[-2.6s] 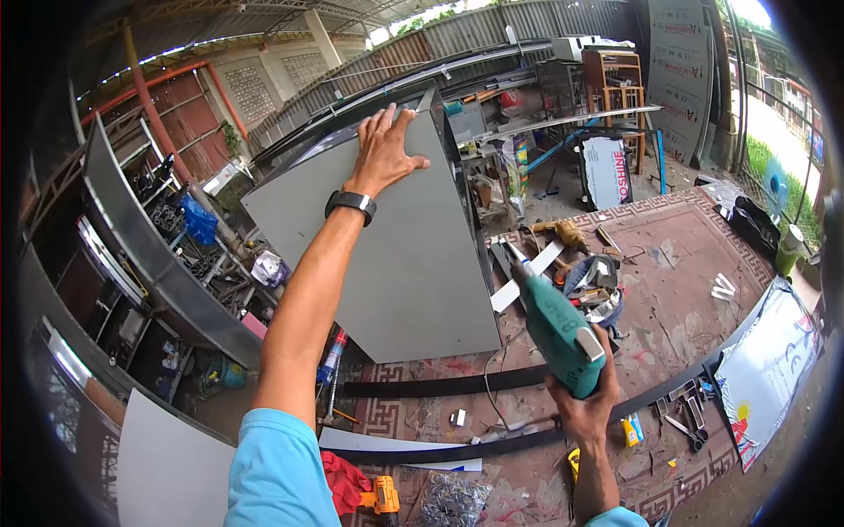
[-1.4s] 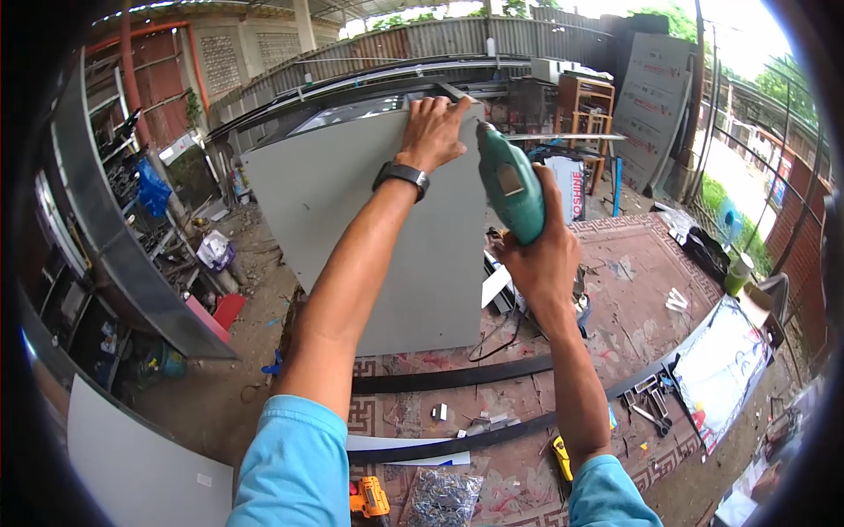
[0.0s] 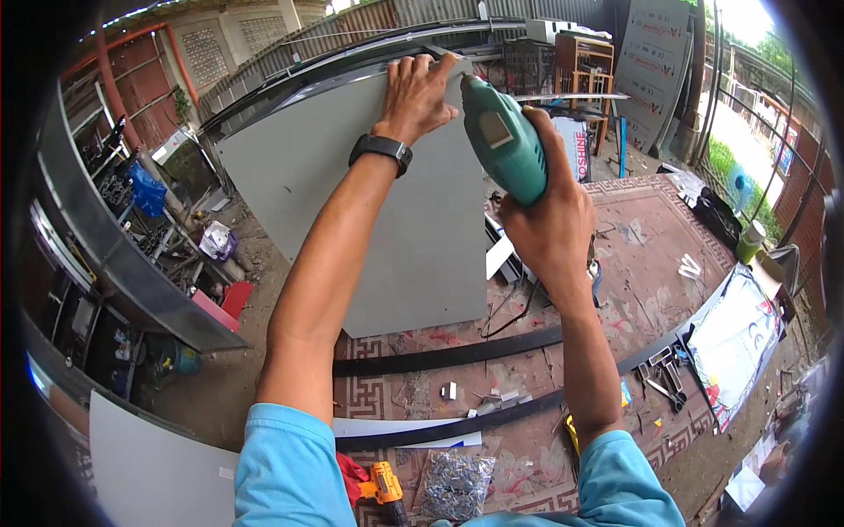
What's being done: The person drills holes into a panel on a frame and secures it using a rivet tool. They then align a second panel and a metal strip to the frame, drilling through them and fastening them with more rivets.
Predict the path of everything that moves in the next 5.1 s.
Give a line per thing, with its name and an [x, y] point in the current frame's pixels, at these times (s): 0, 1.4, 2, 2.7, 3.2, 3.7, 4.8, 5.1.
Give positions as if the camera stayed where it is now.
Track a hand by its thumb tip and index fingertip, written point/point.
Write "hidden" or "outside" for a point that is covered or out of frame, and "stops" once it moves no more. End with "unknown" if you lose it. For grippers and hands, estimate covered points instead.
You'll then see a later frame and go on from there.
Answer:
green corded drill: [504, 142] hidden [569, 377] stops
large grey panel: [369, 211] hidden [388, 228] [378, 204] [372, 201] [370, 201] [390, 227] [340, 209]

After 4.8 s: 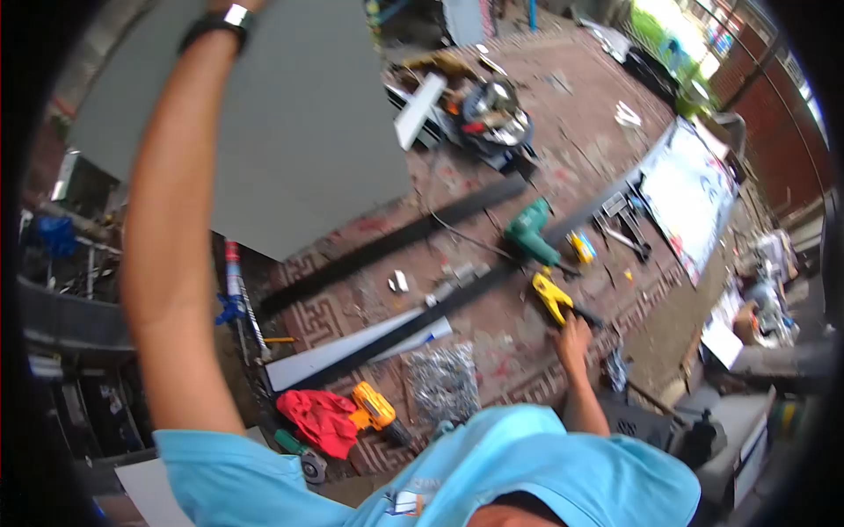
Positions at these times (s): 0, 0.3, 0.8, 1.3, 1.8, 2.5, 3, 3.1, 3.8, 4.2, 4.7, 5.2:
yellow hand rivet tool: [557, 299] [548, 305] [549, 41] outside outside outside outside outside outside outside outside outside
large grey panel: [264, 119] [217, 118] [235, 105] [242, 105] [241, 104] [237, 108] [240, 107] [240, 107] [242, 105] [245, 103] [237, 106] [246, 102]
right hand: [553, 333]/[571, 318] [551, 331]/[556, 311] [529, 74]/[519, 84] outside outside outside outside outside outside outside outside outside

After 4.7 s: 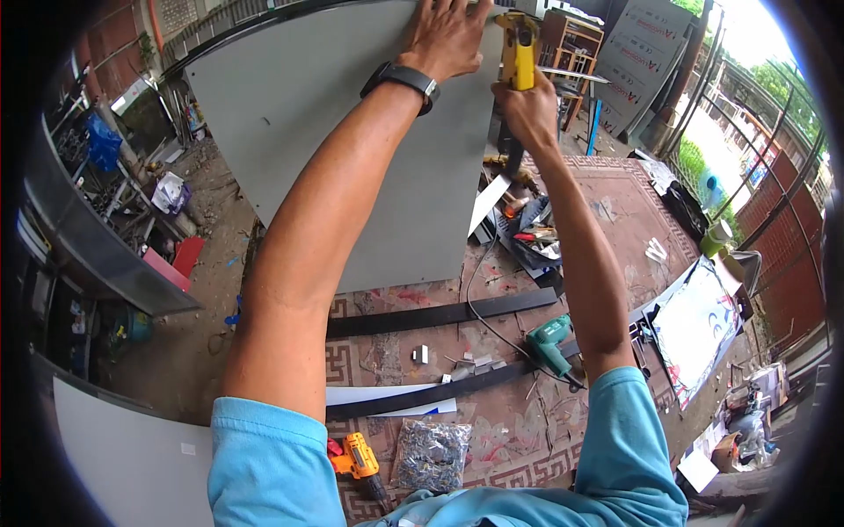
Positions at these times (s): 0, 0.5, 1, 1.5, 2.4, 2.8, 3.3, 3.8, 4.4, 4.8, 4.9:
yellow hand rivet tool: [520, 66] [517, 79] [513, 71] [508, 66] [551, 135] [554, 401] [593, 423] [576, 425] stops
large grey panel: [356, 145] [362, 145] [355, 147] [358, 145] [364, 183] [364, 183] [364, 183] [364, 183] [374, 199] [368, 209] [351, 206]
left hand: [474, 43]/outside [472, 44]/outside [474, 47]/outside [474, 48]/outside [542, 206]/[525, 172] [534, 462]/[530, 429] [414, 414]/[404, 408] [316, 297]/[303, 300] [318, 287]/[307, 291] [330, 284]/[313, 292] [330, 283]/[312, 291]
right hand: [496, 85]/[508, 76] [517, 118]/[533, 79] [490, 97]/[509, 70] [493, 83]/[503, 81] [523, 142]/[534, 147] [559, 428]/[567, 401] [578, 443]/[600, 426] [455, 283]/[470, 278] [449, 268]/[458, 265] [452, 276]/[459, 269] [450, 276]/[462, 267]

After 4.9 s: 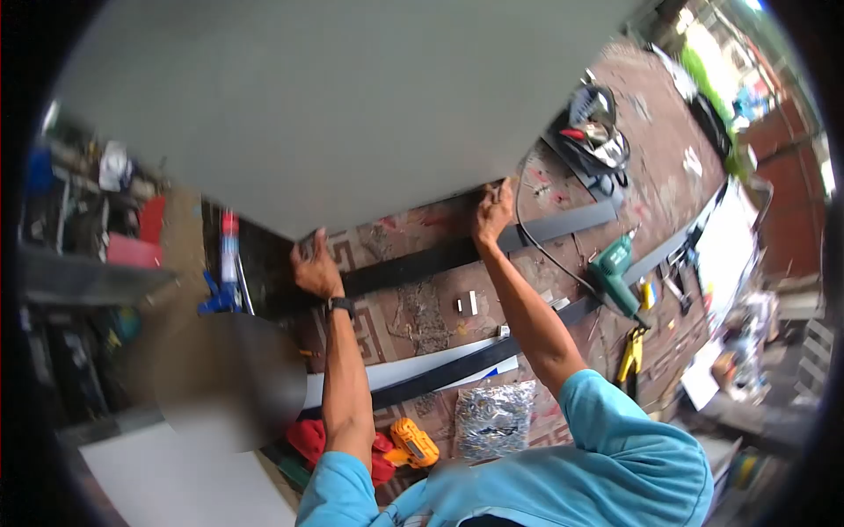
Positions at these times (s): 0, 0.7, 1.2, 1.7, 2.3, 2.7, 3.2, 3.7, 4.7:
large grey panel: [343, 105] [369, 48] [377, 38] outside [281, 0] outside [373, 27] [357, 45] [375, 108]
right hand: [493, 190]/[507, 177] [506, 185]/[508, 176] [503, 186]/[508, 175] [501, 189]/[511, 169] [653, 51]/[626, 32] outside [628, 5]/outside [595, 13]/outside [479, 182]/[505, 165]

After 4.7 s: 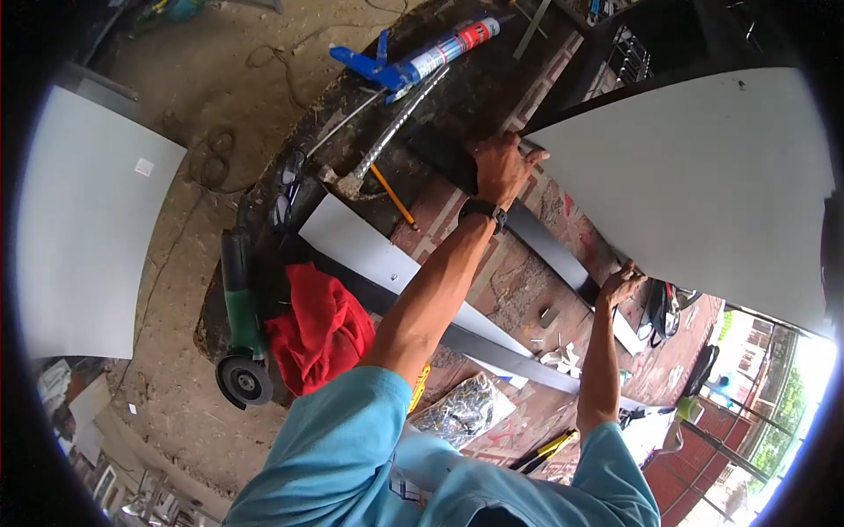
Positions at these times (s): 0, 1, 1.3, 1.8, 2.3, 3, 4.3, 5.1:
green corded drill: [611, 383] [611, 383] [611, 383] [611, 383] [611, 383] [612, 383] [487, 232] [492, 236]
large grey panel: [692, 184] [756, 173] [757, 181] [663, 201] [649, 120] [691, 184] [699, 195] [674, 221]
shorter black metal strip: [543, 244] [543, 244] [543, 244] [543, 244] [544, 265] [491, 323] stops
left hand: [547, 157]/[514, 141] [583, 160]/[552, 107] [578, 162]/[546, 112] [581, 172]/[547, 129] [561, 149]/[536, 114] [572, 144]/[554, 108] [560, 146]/[571, 106] [556, 146]/[569, 110]
right hand: [633, 261]/[646, 269] [635, 264]/[649, 272] [633, 261]/[651, 278] [609, 288]/[630, 290] [527, 266]/[551, 242] [595, 387]/[621, 389] [484, 289]/[488, 237] [489, 279]/[493, 241]

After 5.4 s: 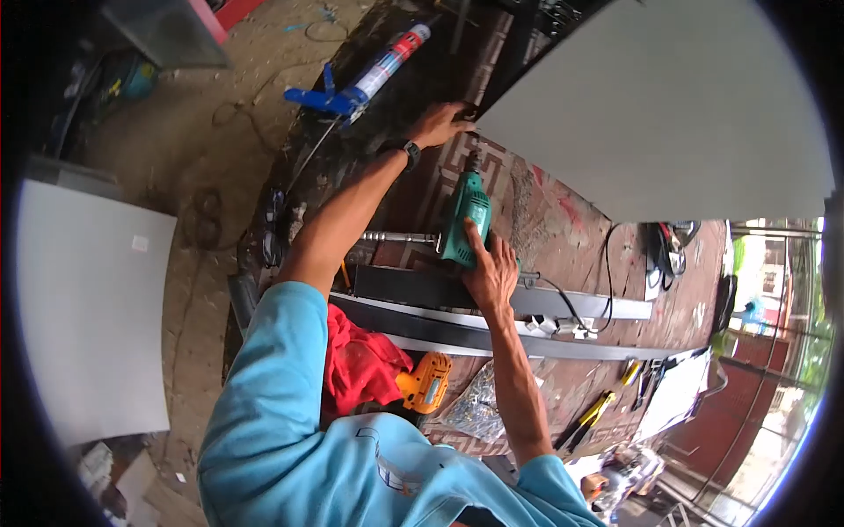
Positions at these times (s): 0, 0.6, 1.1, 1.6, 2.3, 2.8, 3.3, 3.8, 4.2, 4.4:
large grey panel: [666, 125] [630, 124] [621, 126] [620, 130] [619, 126] [623, 129] [636, 125] [630, 127] stops

